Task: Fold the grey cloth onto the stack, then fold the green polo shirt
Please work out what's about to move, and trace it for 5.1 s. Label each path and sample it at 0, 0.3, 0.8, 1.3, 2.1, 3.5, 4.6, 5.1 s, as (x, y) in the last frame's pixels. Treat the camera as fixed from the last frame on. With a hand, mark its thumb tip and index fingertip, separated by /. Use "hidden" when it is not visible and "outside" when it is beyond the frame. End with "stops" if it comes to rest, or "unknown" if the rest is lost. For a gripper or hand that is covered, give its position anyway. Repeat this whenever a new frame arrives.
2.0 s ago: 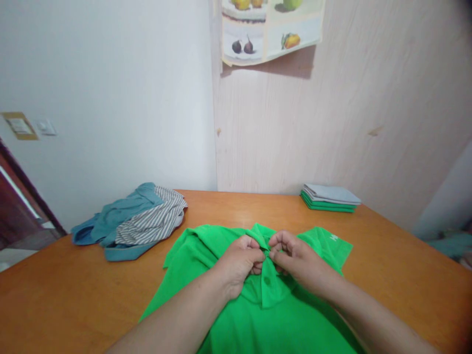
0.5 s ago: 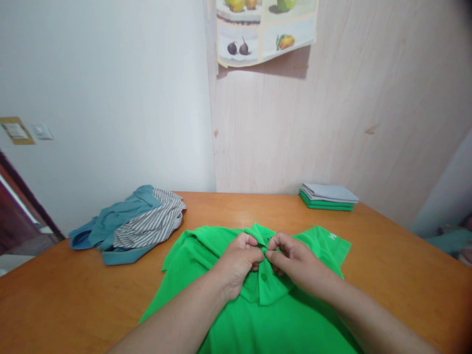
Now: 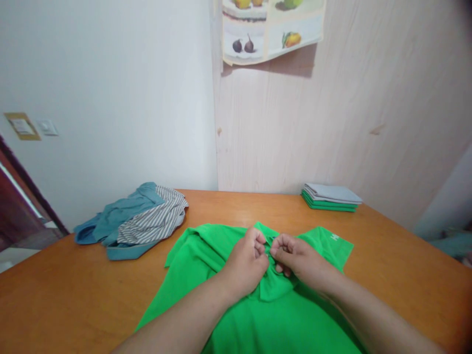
green polo shirt: (262, 313) (262, 314) (267, 315) (267, 312) (264, 307) (268, 301) (260, 293) (258, 293)
left hand: (266, 260)/(266, 247) (265, 254)/(266, 246) (232, 221)/(232, 220) (227, 237)/(225, 236) (219, 215)/(221, 216) (214, 228)/(219, 224) (226, 230)/(225, 234) (229, 240)/(226, 232)
right hand: (268, 249)/(273, 255) (272, 242)/(273, 251) (300, 223)/(300, 228) (301, 246)/(303, 247) (290, 250)/(289, 250) (310, 215)/(309, 214) (326, 220)/(324, 216) unknown

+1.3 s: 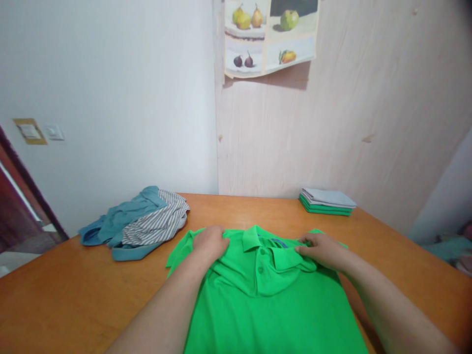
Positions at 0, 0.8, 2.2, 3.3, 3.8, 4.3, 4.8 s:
green polo shirt: (265, 311) (262, 305) (266, 300) (258, 294) (257, 294) (263, 294) (264, 295)
left hand: (227, 240)/(225, 238) (220, 218)/(222, 218) (214, 231)/(219, 227) (226, 233)/(225, 236) (229, 242)/(226, 235) (232, 242)/(228, 235) (230, 241)/(224, 235)
right hand: (298, 248)/(300, 249) (287, 252)/(287, 252) (306, 218)/(305, 218) (321, 223)/(320, 220) unknown

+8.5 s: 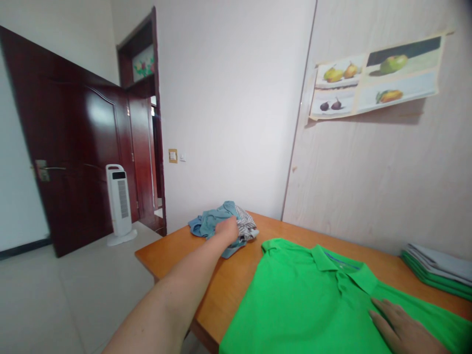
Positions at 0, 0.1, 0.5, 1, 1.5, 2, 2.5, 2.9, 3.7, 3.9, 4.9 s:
green polo shirt: (317, 315) (317, 315) (317, 315) (317, 315) (317, 315) (317, 315) (317, 315) (317, 315) (317, 315) (318, 318) (325, 339)
bundle of striped and teal clothes: (229, 226) (230, 227) (219, 229) (220, 227) (217, 225) stops
left hand: (237, 225)/(235, 223) (231, 214)/(227, 213) (202, 223)/(197, 222) (229, 251)/(215, 228) (216, 245)/(211, 233) (233, 262)/(234, 247) (248, 282)/(248, 283) (247, 281)/(248, 282) (252, 257)/(254, 258) unknown

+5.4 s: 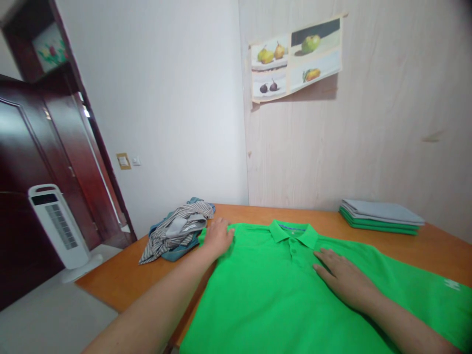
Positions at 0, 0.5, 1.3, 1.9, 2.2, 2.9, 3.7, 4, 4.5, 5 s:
green polo shirt: (280, 297) (281, 300) (283, 293) (284, 290) (287, 290) (279, 291) (284, 293) (285, 295) (288, 292) (290, 300)
left hand: (232, 231)/(230, 226) (250, 241)/(246, 239) (263, 230)/(260, 235) (261, 224)/(260, 225) (260, 219)/(260, 221) (252, 227)/(251, 228) (276, 221)/(270, 223) (271, 216)/(267, 218) (296, 226)/(294, 227) (272, 228)/(269, 222)
right hand: (315, 269)/(315, 255) (314, 268)/(314, 254) (314, 267)/(314, 255) (313, 268)/(313, 255) (313, 267)/(313, 254) (313, 268)/(314, 254) (313, 267)/(313, 253) (319, 265)/(318, 250) (338, 256)/(340, 249) (351, 250)/(359, 244)

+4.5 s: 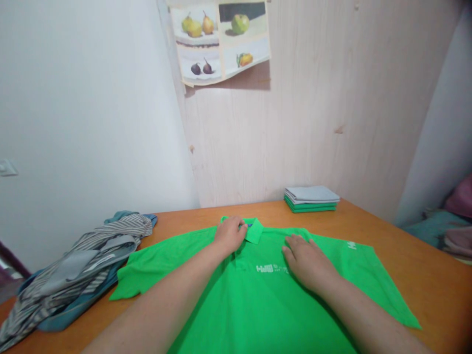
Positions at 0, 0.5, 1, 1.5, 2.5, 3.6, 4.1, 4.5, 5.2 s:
green polo shirt: (243, 300) (247, 307) (247, 307) (247, 314) (250, 318) (250, 318) (250, 318) (250, 318) (240, 313)
left hand: (246, 226)/(244, 227) (221, 234)/(219, 227) (213, 263)/(204, 247) (215, 262)/(204, 246) unknown
right hand: (283, 249)/(285, 240) (293, 240)/(299, 231) (311, 232)/(317, 226) (333, 246)/(336, 241) (343, 257)/(348, 245) (289, 245)/(300, 234) (277, 246)/(287, 232) (276, 244)/(287, 230) (242, 259)/(254, 240)

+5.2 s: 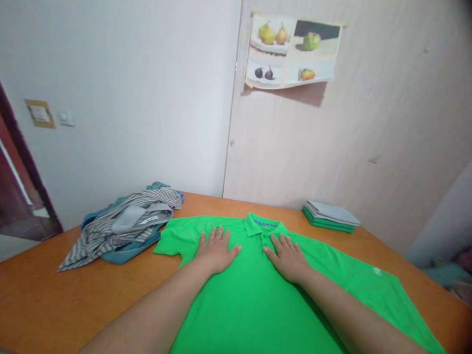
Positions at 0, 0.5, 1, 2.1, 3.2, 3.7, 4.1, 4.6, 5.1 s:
green polo shirt: (254, 295) (249, 286) (244, 267) (255, 264) (261, 290) (261, 290) (265, 311) (261, 294) (261, 309)
left hand: (241, 247)/(228, 232) (236, 232)/(229, 224) unknown
right hand: (263, 250)/(272, 238) (269, 247)/(277, 235) (262, 232)/(268, 222) (282, 221)/(285, 220) (294, 294)/(291, 272) (316, 307)/(308, 285) outside outside outside

